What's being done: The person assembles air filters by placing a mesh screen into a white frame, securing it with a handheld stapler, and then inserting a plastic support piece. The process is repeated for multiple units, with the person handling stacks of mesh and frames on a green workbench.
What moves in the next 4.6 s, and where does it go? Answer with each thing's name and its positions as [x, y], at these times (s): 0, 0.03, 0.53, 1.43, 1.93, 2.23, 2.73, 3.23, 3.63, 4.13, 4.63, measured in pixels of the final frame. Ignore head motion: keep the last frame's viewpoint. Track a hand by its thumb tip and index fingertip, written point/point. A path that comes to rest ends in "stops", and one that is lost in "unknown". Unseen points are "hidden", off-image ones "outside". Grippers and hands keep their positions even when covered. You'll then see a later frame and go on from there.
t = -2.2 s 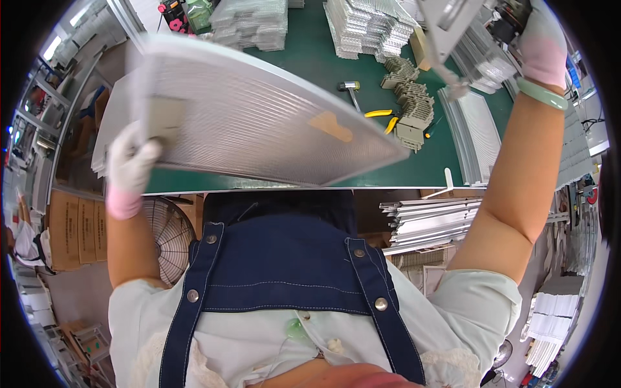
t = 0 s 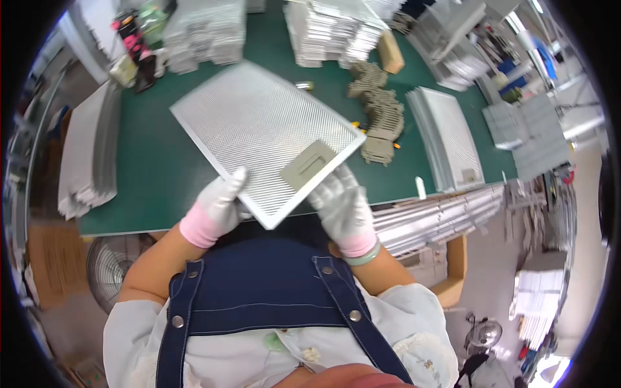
framed mesh filter with gray latch: [267, 141] [273, 130] [464, 142] [452, 133] stops
fine notched mesh sheet: [82, 145] [82, 145] [82, 145] [82, 145] [82, 145] [84, 143] [64, 127] [219, 149] [211, 156] stops
coarse notched mesh sheet: hidden hidden hidden hidden hidden hidden hidden [190, 11] [209, 9] outside [209, 65]
left hand: [245, 172]/[260, 186] [265, 170]/[278, 185] [264, 212]/[269, 187] [147, 153]/[147, 132] [61, 194]/[55, 197] [70, 190]/[67, 189] [44, 175]/[42, 168] [184, 150]/[171, 143] [193, 22]/[182, 29] outside [176, 90]/[173, 82]
right hand: [348, 183]/[331, 164] [353, 187]/[335, 164] [484, 184]/[479, 182] [335, 190]/[338, 179] [315, 186]/[317, 171] [307, 183]/[310, 168] [309, 187]/[314, 169] [252, 180]/[253, 162] [240, 13]/[266, 9] outside [266, 88]/[290, 51]

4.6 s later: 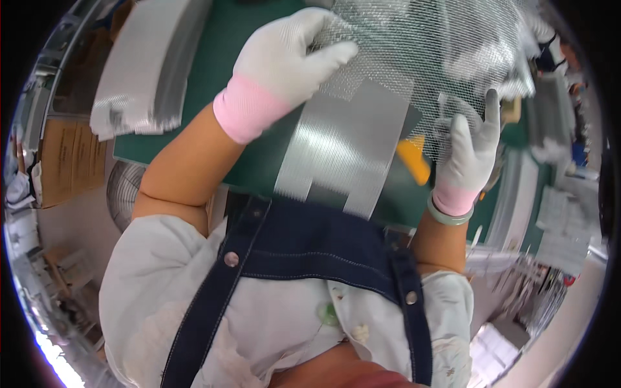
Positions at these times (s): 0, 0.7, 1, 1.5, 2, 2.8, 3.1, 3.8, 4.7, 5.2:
coarse notched mesh sheet: [412, 53] [351, 139] [351, 131] [348, 125] [362, 113] [345, 110] [345, 110] [345, 110] [345, 110] hidden
shiny notched mesh sheet: hidden hidden hidden hidden hidden hidden hidden [506, 29] [378, 129] [343, 121]
left hand: [348, 49]/[338, 30] [308, 160]/[292, 139] [304, 158]/[290, 139] [299, 156]/[286, 140] [299, 170]/[289, 150] [298, 143]/[311, 116] [295, 152]/[303, 116] [297, 161]/[308, 121] [330, 129]/[311, 91] [313, 130]/[287, 101]
right hand: [451, 121]/[483, 94] [367, 185]/[395, 164] [366, 184]/[394, 160] [365, 176]/[389, 152] [363, 182]/[388, 159] [363, 160]/[380, 137] [357, 165]/[374, 137] [486, 23]/[494, 16] [416, 162]/[443, 135] [367, 148]/[395, 130]

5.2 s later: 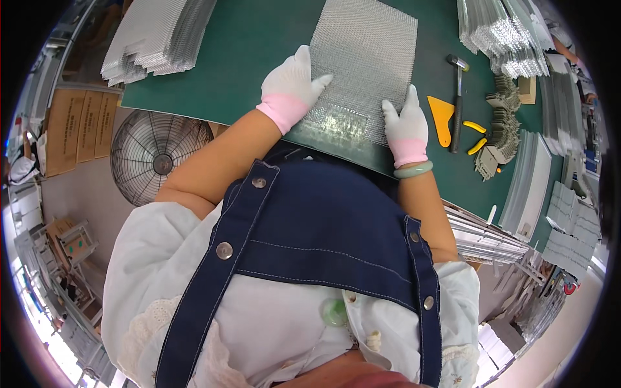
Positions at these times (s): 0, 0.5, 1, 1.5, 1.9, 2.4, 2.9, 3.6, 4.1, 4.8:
shiny notched mesh sheet: [361, 70] [359, 65] [359, 67] [361, 89] [348, 98] [341, 102] [341, 97] [339, 99] [347, 107] [352, 91]
gray plastic latch: hidden hidden hidden [487, 152] [501, 176] [332, 159] [330, 156] [325, 157] [337, 165] [350, 151]
left hand: [329, 78]/[303, 51] [330, 89]/[305, 59] [328, 142]/[316, 123] [322, 165]/[306, 155] [312, 129]/[319, 151] [302, 135]/[312, 139] [304, 137]/[318, 138] [310, 153]/[312, 154] [308, 172]/[304, 179] [346, 125]/[362, 99]
right hand: [385, 102]/[413, 88] [382, 107]/[410, 89] [341, 151]/[368, 123] [477, 150]/[497, 171] [502, 169]/[503, 169] [340, 168]/[338, 155] [336, 164]/[330, 155] [357, 156]/[344, 149] [370, 170]/[348, 170] [352, 153]/[338, 154]

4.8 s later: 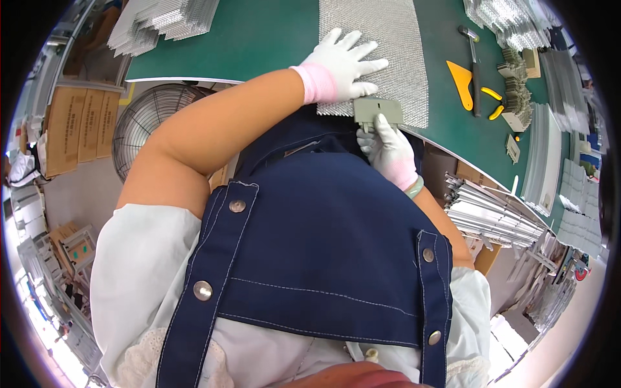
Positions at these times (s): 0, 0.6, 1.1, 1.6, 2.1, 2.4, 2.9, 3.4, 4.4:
shiny notched mesh sheet: [374, 53] [374, 51] [375, 71] [379, 67] [379, 75] [378, 75] [379, 72] [377, 73] [380, 36]
gray plastic latch: [377, 112] [379, 109] [378, 135] [384, 129] [383, 137] [383, 139] [383, 133] [382, 134] [380, 93]
left hand: [371, 86]/[384, 60] [384, 90]/[385, 59] [379, 107]/[386, 82] [383, 101]/[389, 78] [383, 109]/[391, 85] [382, 110]/[390, 88] [392, 114]/[391, 84] [397, 111]/[396, 79] [385, 112]/[403, 72]
right hand: [381, 112]/[364, 117] [381, 110]/[363, 118] [385, 128]/[363, 137] [389, 128]/[372, 129] [385, 135]/[374, 134] [384, 141]/[375, 133] [385, 135]/[375, 129] [385, 135]/[375, 130] [443, 216]/[435, 219]

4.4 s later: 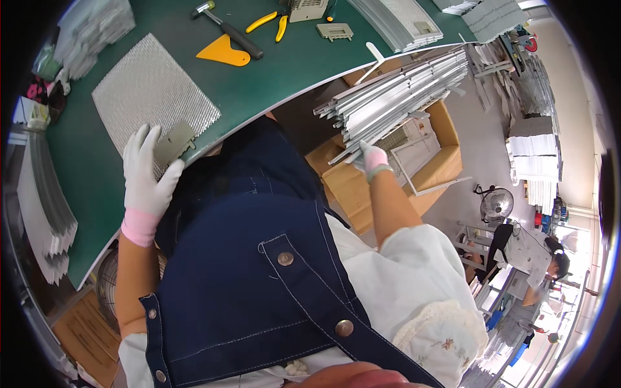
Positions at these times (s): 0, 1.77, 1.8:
white open filter frame: [388, 131] [165, 137] [166, 135]
left hand: [177, 162]/[155, 127] [133, 172]/[129, 170] [130, 170]/[129, 172]
right hand: [358, 139]/[358, 147] [211, 111]/[216, 95] [209, 110]/[216, 94]

